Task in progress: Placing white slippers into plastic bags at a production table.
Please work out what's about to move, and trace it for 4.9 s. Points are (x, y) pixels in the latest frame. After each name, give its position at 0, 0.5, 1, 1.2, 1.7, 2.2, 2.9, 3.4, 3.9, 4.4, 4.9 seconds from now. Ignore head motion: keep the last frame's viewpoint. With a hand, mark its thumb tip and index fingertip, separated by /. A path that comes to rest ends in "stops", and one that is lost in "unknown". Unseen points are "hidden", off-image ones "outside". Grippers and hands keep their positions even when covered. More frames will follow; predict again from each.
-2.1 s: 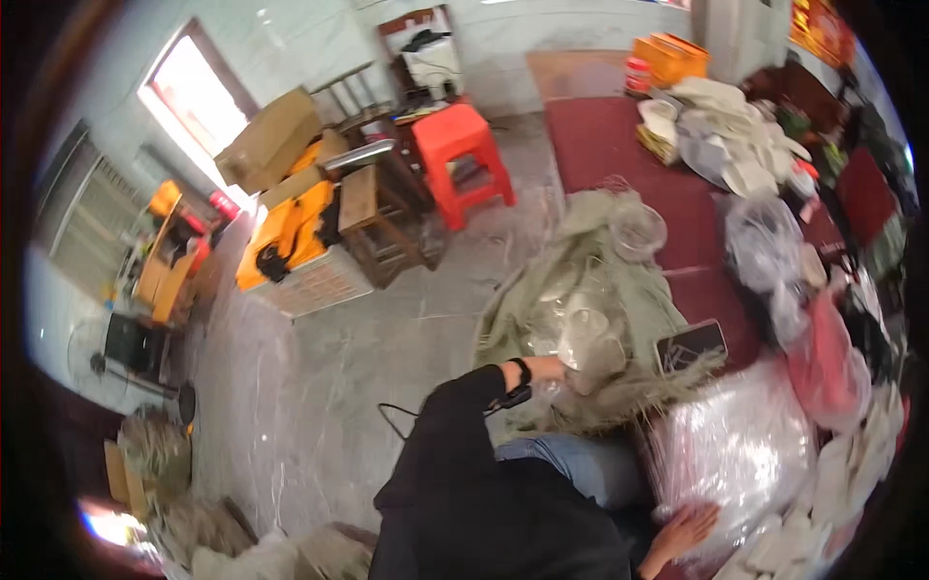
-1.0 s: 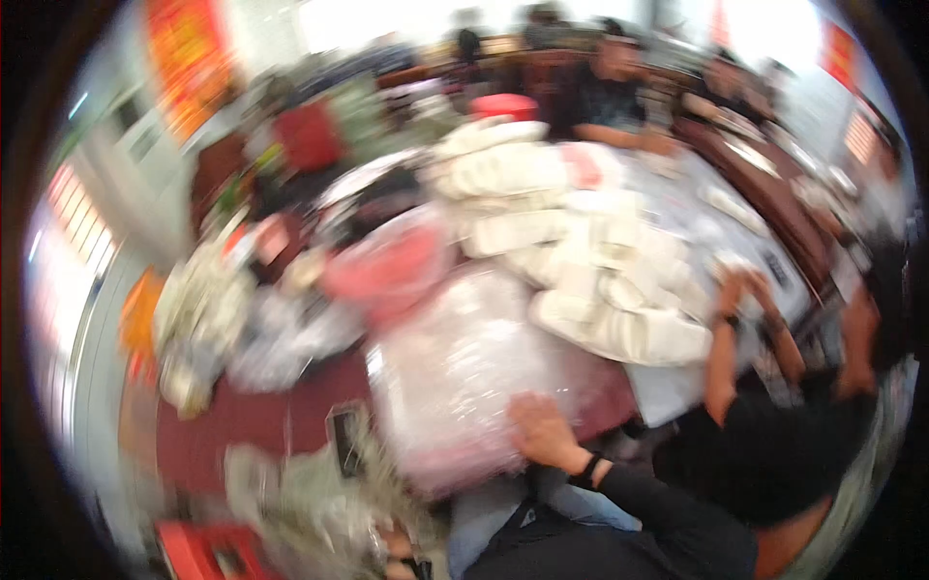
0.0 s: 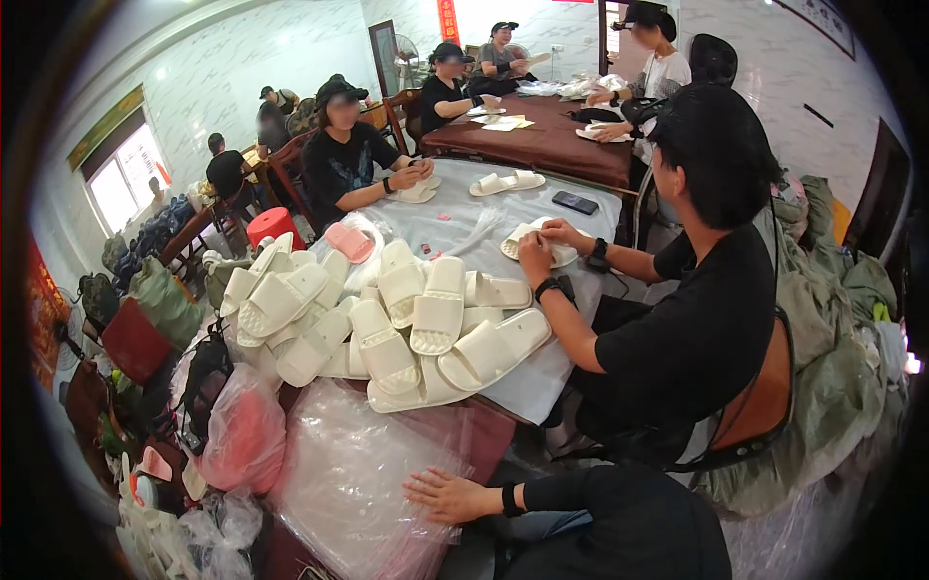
left hand: (390, 496)/(376, 493) outside outside outside outside outside outside outside outside outside outside
right hand: (430, 516)/(407, 492) (433, 516)/(411, 495) (433, 498)/(410, 480) (432, 479)/(411, 461) (429, 493)/(408, 472) (428, 498)/(408, 475) (428, 500)/(406, 477) (428, 498)/(406, 473) (432, 493)/(409, 470) (433, 497)/(409, 479) (435, 485)/(412, 466)

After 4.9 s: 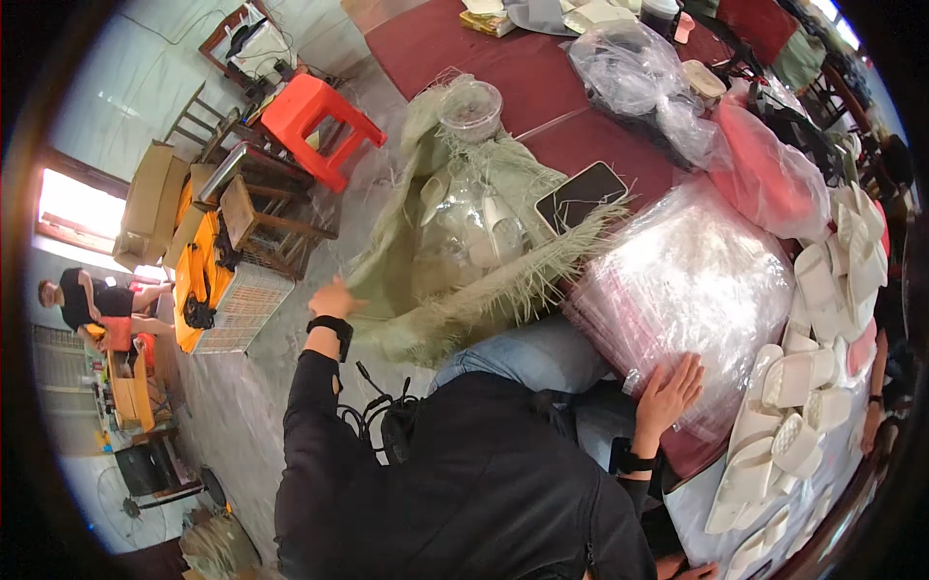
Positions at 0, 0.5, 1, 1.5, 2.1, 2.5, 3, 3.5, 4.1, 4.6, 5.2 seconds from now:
green woven sack: (457, 246) (476, 233) (638, 280) stops
white slipper: (745, 486) (745, 486) (745, 486) (743, 481) (729, 467) (735, 471) (730, 534) (696, 489) (617, 501) (641, 466) (646, 442)
white slipper: hidden hidden (771, 499) (771, 499) (771, 499) (771, 499) (786, 507) (768, 465) (680, 462) (707, 446) (705, 432)
left hand: (365, 303)/(337, 283) (490, 345)/(494, 330) (621, 335)/(638, 330) (627, 346)/(653, 335) (628, 345)/(655, 333) (626, 342)/(651, 331) (624, 341)/(650, 330) (637, 355)/(662, 341) (671, 341)/(673, 337) (669, 351)/(675, 343) (671, 375)/(696, 368)
right hand: (664, 368)/(692, 355) (660, 371)/(690, 357) (644, 351)/(678, 342) (753, 480)/(758, 495) (753, 472)/(749, 480) (761, 466)/(759, 460) (763, 509)/(762, 503) (732, 519)/(730, 495) (672, 500)/(662, 491) (692, 489)/(679, 464) (686, 470)/(677, 439)

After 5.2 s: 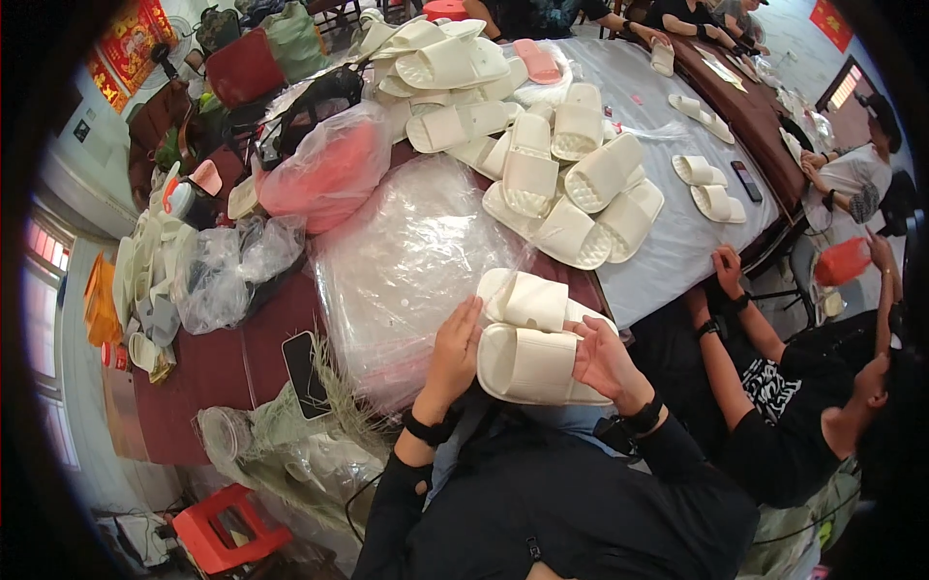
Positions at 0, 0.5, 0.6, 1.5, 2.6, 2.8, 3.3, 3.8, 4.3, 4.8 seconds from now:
white slipper: (537, 365) (527, 326) (523, 323) (484, 287) (453, 307) (444, 305) (436, 297) (430, 289) stops
white slipper: (540, 306) (562, 271) (559, 265) (536, 245) (495, 257) (494, 261) (494, 261) (494, 261) (489, 259) (485, 257)
clear plastic bag: (421, 283) (483, 265) (477, 259) (493, 277) (457, 285) stops
left hand: (479, 328)/(480, 299) (505, 354)/(522, 320) (505, 359)/(523, 326) (465, 373)/(433, 317) (421, 330)/(446, 319) (414, 332)/(449, 320) (414, 338)/(447, 325) (439, 349)/(448, 332) (431, 345)/(451, 333) (431, 346)/(448, 332)
right hand: (583, 320)/(549, 325) (585, 311)/(554, 292) (572, 315)/(544, 296) (526, 272)/(502, 254) (487, 322)/(479, 298) (478, 362)/(467, 329) (461, 365)/(456, 319) (468, 351)/(463, 309) (498, 332)/(491, 299) (506, 324)/(498, 295)

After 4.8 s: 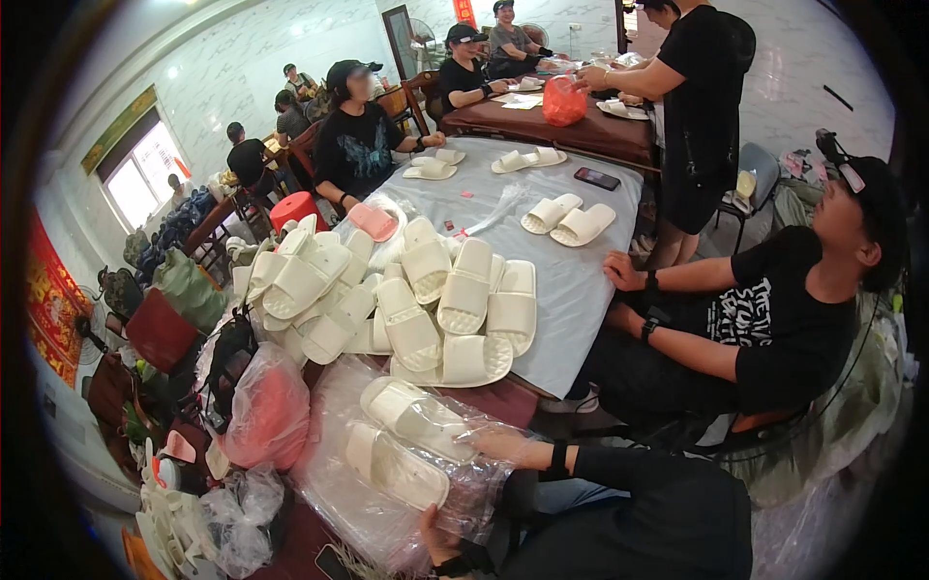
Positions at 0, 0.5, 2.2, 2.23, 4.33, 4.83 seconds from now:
white slipper: (396, 465) (396, 468) (390, 478) (390, 477) outside hidden
white slipper: (421, 419) (414, 424) (406, 446) (406, 444) outside hidden
clear plastic bag: (418, 449) (417, 453) (409, 467) (408, 464) outside hidden
left hand: (430, 507)/(439, 487) (451, 508)/(439, 487) (441, 496)/(456, 481) (445, 493)/(458, 477) outside outside
right hand: (478, 455)/(455, 438) (466, 475)/(453, 446) (470, 503)/(455, 491) (477, 500)/(459, 488) (462, 453)/(443, 439) (452, 476)/(435, 458)

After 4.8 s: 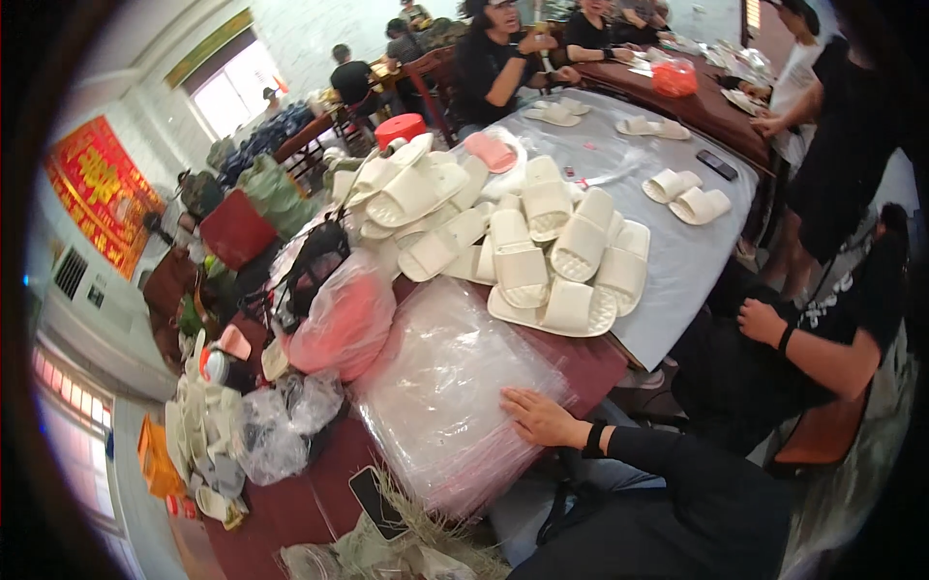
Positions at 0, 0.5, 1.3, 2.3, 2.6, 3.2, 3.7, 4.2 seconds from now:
white slipper: (623, 267) (623, 267) (623, 267) (623, 267) (623, 267) (628, 290) (634, 296) (634, 314)
left hand: (426, 572)/(403, 568) (405, 575)/(412, 577) (494, 454)/(483, 437) (506, 445)/(487, 430) stops
right hand: (516, 423)/(505, 402) (508, 427)/(497, 406) (507, 426)/(497, 406) (541, 339)/(544, 314) (599, 267)/(612, 250) (606, 281)/(615, 274) (617, 286)/(627, 284) (610, 330)/(617, 316)

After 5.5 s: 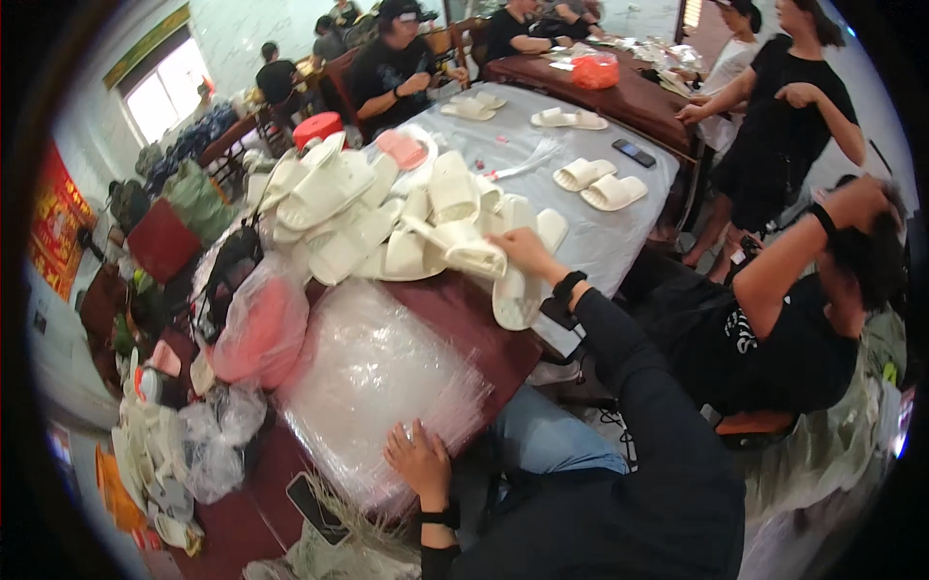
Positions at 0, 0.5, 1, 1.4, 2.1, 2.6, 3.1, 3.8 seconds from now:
white slipper: (520, 286) (509, 380) (451, 390) (436, 397) (496, 470) (484, 476) (447, 456) (446, 435)
white slipper: (462, 248) (426, 363) (417, 362) (408, 367) (406, 450) (418, 449) (411, 428) (371, 437)
left hand: (432, 438)/(414, 424) (433, 438)/(414, 423) (425, 439)/(408, 425) (410, 445)/(396, 431) (395, 448)/(383, 426) (355, 432)/(336, 409) (353, 425)/(335, 408) (392, 425)/(366, 408)
right hand: (487, 240)/(500, 257) (478, 322)/(482, 336) (455, 357)/(449, 346) (443, 356)/(433, 358) (504, 406)/(492, 426) (496, 414)/(480, 432) (476, 404)/(453, 418) (491, 388)/(463, 391)

